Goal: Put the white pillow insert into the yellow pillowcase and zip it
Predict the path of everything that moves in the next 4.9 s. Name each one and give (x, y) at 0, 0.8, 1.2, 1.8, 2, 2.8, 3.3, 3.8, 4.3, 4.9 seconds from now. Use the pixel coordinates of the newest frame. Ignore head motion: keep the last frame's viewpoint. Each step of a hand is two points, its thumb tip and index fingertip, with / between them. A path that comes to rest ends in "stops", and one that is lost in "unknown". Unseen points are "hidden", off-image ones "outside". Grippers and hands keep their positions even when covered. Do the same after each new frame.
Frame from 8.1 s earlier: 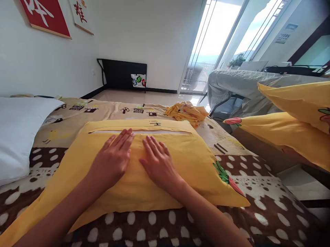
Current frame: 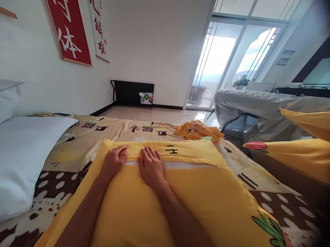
yellow pillowcase with white insert: (159, 196) (146, 197) (149, 197) (151, 196) (152, 196) (147, 195) (147, 194) (146, 195) stops
left hand: (128, 149)/(129, 147) (108, 161)/(109, 160) (107, 160)/(108, 162) (105, 161)/(104, 164) (107, 160)/(105, 164) (107, 156)/(107, 160) (106, 155)/(106, 159) (107, 155)/(106, 160) (107, 155)/(107, 159) (108, 157)/(109, 159)
right hand: (140, 156)/(140, 149) (127, 173)/(120, 173) (110, 160)/(111, 162) (115, 160)/(114, 162) (116, 160)/(113, 161) (110, 161)/(111, 163) (110, 160)/(113, 165) (111, 160)/(113, 164) (113, 157)/(116, 160) (122, 158)/(122, 161)

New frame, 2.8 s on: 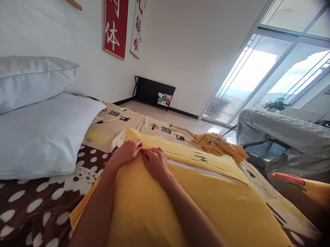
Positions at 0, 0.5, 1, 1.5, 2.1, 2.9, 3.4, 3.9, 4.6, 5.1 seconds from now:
left hand: (141, 147)/(140, 150) (141, 146)/(140, 150) (141, 146)/(139, 150) (142, 146)/(140, 150) (143, 148)/(143, 150) (146, 145)/(145, 148) stops
right hand: (143, 152)/(141, 154) (142, 151)/(143, 156) (143, 152)/(142, 155) (144, 149)/(145, 153) (153, 152)/(152, 155) (148, 153)/(146, 153) (155, 150)/(155, 154) (162, 151)/(162, 155) (179, 154)/(178, 157) (196, 159)/(194, 161)

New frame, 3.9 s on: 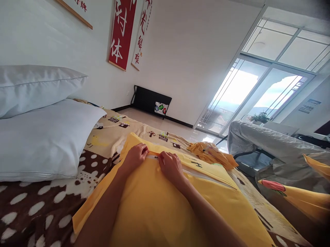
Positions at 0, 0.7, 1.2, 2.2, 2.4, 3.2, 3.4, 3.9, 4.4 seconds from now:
yellow pillowcase with white insert: (170, 197) (168, 194) (169, 194) (184, 195) (185, 195) (181, 198) (185, 202) (190, 207) (193, 210)
left hand: (148, 151)/(147, 154) (148, 149)/(148, 153) (149, 149)/(148, 153) (205, 168)/(204, 169) (203, 169)/(203, 170) (209, 174)/(204, 177) (218, 180)/(212, 183) (243, 200)/(226, 202) (248, 204)/(229, 206)
right hand: (161, 157)/(161, 161) (176, 160)/(175, 163) (191, 164)/(190, 166) (210, 175)/(207, 178) (209, 175)/(206, 179) (241, 191)/(237, 193) (244, 195)/(242, 197) (290, 226)/(289, 232) (293, 228)/(290, 232)

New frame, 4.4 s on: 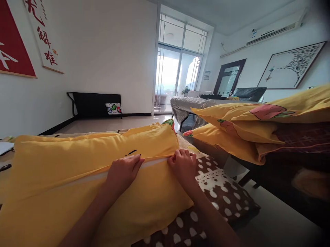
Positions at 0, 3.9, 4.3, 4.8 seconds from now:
yellow pillowcase with white insert: (106, 189) (117, 176) (116, 181) (114, 181)
left hand: (142, 159)/(134, 168) (104, 170)/(108, 154) (124, 169)/(126, 158) (125, 170)/(126, 158)
right hand: (175, 156)/(174, 159) (150, 163)/(146, 152) (128, 171)/(127, 159) (141, 169)/(140, 157)

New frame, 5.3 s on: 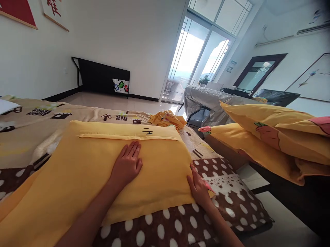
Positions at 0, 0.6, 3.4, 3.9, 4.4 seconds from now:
yellow pillowcase with white insert: (125, 168) (128, 170) (123, 180) (127, 176) (132, 170)
right hand: (189, 178)/(190, 166) (146, 156)/(144, 144) (204, 184)/(201, 184) unknown

